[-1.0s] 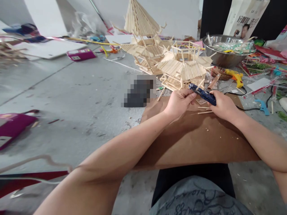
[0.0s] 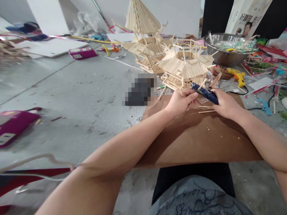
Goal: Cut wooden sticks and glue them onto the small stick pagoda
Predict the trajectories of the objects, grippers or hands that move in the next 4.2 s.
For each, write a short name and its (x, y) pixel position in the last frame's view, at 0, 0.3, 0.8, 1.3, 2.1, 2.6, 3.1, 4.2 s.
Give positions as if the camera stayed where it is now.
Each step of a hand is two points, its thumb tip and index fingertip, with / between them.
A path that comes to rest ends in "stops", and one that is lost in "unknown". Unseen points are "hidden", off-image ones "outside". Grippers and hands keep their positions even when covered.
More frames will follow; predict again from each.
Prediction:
blue pipe cutter: (206, 94) (209, 92) (207, 95) (205, 97) (209, 100) (207, 95) stops
thin wooden stick: (201, 85) (200, 87) (200, 86) (198, 90) (198, 91) (200, 87) (200, 90) (202, 91)
left hand: (200, 93)/(198, 99) (196, 92)/(200, 95) (200, 96)/(199, 98) (198, 98)/(197, 101) (197, 99)/(196, 104) (197, 95)/(199, 100) (192, 97)/(196, 95) (193, 97)/(198, 93)
right hand: (214, 104)/(209, 94) (216, 104)/(211, 97) (215, 105)/(211, 98) (212, 105)/(212, 102) (213, 110)/(212, 109) (215, 106)/(211, 97) (213, 105)/(211, 89) (213, 105)/(209, 87)

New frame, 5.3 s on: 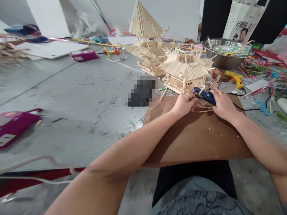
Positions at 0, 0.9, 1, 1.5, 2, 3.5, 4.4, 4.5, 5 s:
blue pipe cutter: (206, 96) (205, 95) (205, 96) (205, 95) (207, 94) (221, 89) (226, 94) stops
thin wooden stick: (201, 91) (201, 89) (201, 90) (201, 90) (204, 90) (201, 93) (203, 103) stops
left hand: (199, 98)/(196, 104) (197, 97)/(196, 103) (194, 96)/(196, 101) (197, 97)/(196, 104) (198, 98)/(199, 101) (199, 100)/(200, 102) (200, 104)/(199, 105) stops
right hand: (214, 105)/(209, 91) (213, 104)/(209, 93) (213, 104)/(209, 92) (214, 105)/(207, 92) (215, 104)/(208, 91) (220, 96)/(224, 83) (203, 104)/(203, 103) (203, 105)/(204, 104) (204, 105)/(206, 105)

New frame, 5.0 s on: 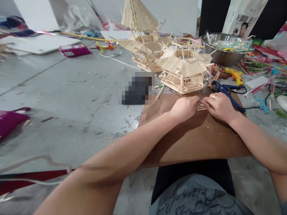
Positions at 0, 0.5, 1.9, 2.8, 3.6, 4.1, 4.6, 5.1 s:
thin wooden stick: (201, 102) (201, 102) (200, 106) (203, 105) (174, 31) (175, 41) (177, 44) (177, 45)
left hand: (199, 102)/(197, 104) (199, 103)/(196, 105) (199, 106)/(199, 109) (184, 103)/(182, 104) (164, 30)/(163, 39) (165, 38)/(168, 42) (168, 43)/(172, 45) (168, 46)/(171, 45)
right hand: (203, 103)/(204, 103) (203, 103)/(204, 105) (202, 106)/(199, 100) (210, 105)/(209, 107) (181, 37)/(182, 38) (185, 44)/(183, 46) (187, 46)/(184, 48) (187, 46)/(184, 48)

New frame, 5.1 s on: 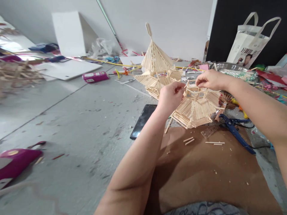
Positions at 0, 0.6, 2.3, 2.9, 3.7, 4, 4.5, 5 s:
blue pipe cutter: (232, 128) (232, 128) (249, 110) (249, 107) (228, 116) (227, 119) (222, 121) (219, 123)
thin wooden stick: (191, 87) (195, 84) (211, 128) (208, 123) hidden hidden (209, 117) (207, 119)
left hand: (183, 90)/(185, 87) (176, 78)/(179, 73) (210, 130)/(207, 136) (207, 126)/(206, 130) (211, 122)/(206, 132) (210, 123)/(208, 130) (207, 120)/(209, 119) (208, 122)/(209, 125)
right hand: (200, 87)/(197, 89) (204, 84)/(201, 83) (244, 121)/(245, 112) (246, 123)/(242, 117) (230, 130)/(223, 124) (228, 136)/(219, 123) (226, 131)/(220, 116) (226, 134)/(218, 121)

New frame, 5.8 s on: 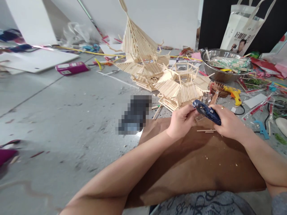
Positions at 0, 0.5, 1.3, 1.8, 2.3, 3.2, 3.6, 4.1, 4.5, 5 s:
blue pipe cutter: (208, 112) (207, 113) (228, 97) (222, 103) (226, 98) (212, 123) (212, 125) (216, 127) stops
thin wooden stick: hidden hidden (200, 107) (208, 118) (206, 122) (192, 110) (194, 112) (198, 111) (202, 115) (194, 111)
clear plastic ruler: (203, 117) (203, 117) (203, 117) (203, 117) (203, 117) (203, 117) (203, 117) (202, 114) (208, 111) (210, 114)
left hand: (198, 111)/(198, 114) (197, 112)/(197, 115) (201, 109)/(203, 111) (207, 121)/(208, 124) (208, 121)/(209, 127) (189, 117)/(189, 119) (191, 118)/(190, 122) (193, 119)/(194, 117) (194, 120)/(195, 123) (196, 122)/(194, 126)
right hand: (216, 123)/(208, 110) (216, 124)/(208, 113) (219, 106)/(219, 103) (212, 113)/(213, 111) (215, 110)/(216, 107) (218, 133)/(213, 123) (209, 134)/(206, 119) (207, 115)/(202, 109) (206, 115)/(204, 113) (208, 131)/(200, 130)

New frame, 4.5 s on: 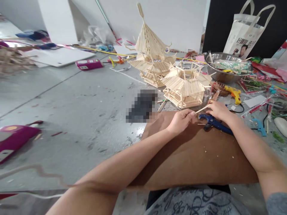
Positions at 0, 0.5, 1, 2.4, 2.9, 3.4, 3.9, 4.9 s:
thin wooden stick: (202, 109) (195, 104) (198, 108) (200, 109) (200, 110) (201, 112) (200, 112) (204, 109)
clear plastic ruler: (208, 107) (209, 105) (206, 99) (210, 103) (210, 103) (221, 98) (226, 104) (214, 98)
left hand: (195, 113)/(196, 117) (196, 113)/(194, 118) (201, 117)/(199, 120) (200, 117)/(202, 122) (200, 119)/(200, 125) (191, 119)/(190, 122) (194, 115)/(193, 104) (195, 114)/(194, 114)
right hand: (207, 111)/(205, 110) (207, 121)/(199, 120) (206, 117)/(199, 114) (204, 109)/(205, 108) (203, 110)/(203, 108) (205, 107)/(204, 110) (207, 109)/(207, 104) (202, 111)/(201, 110)

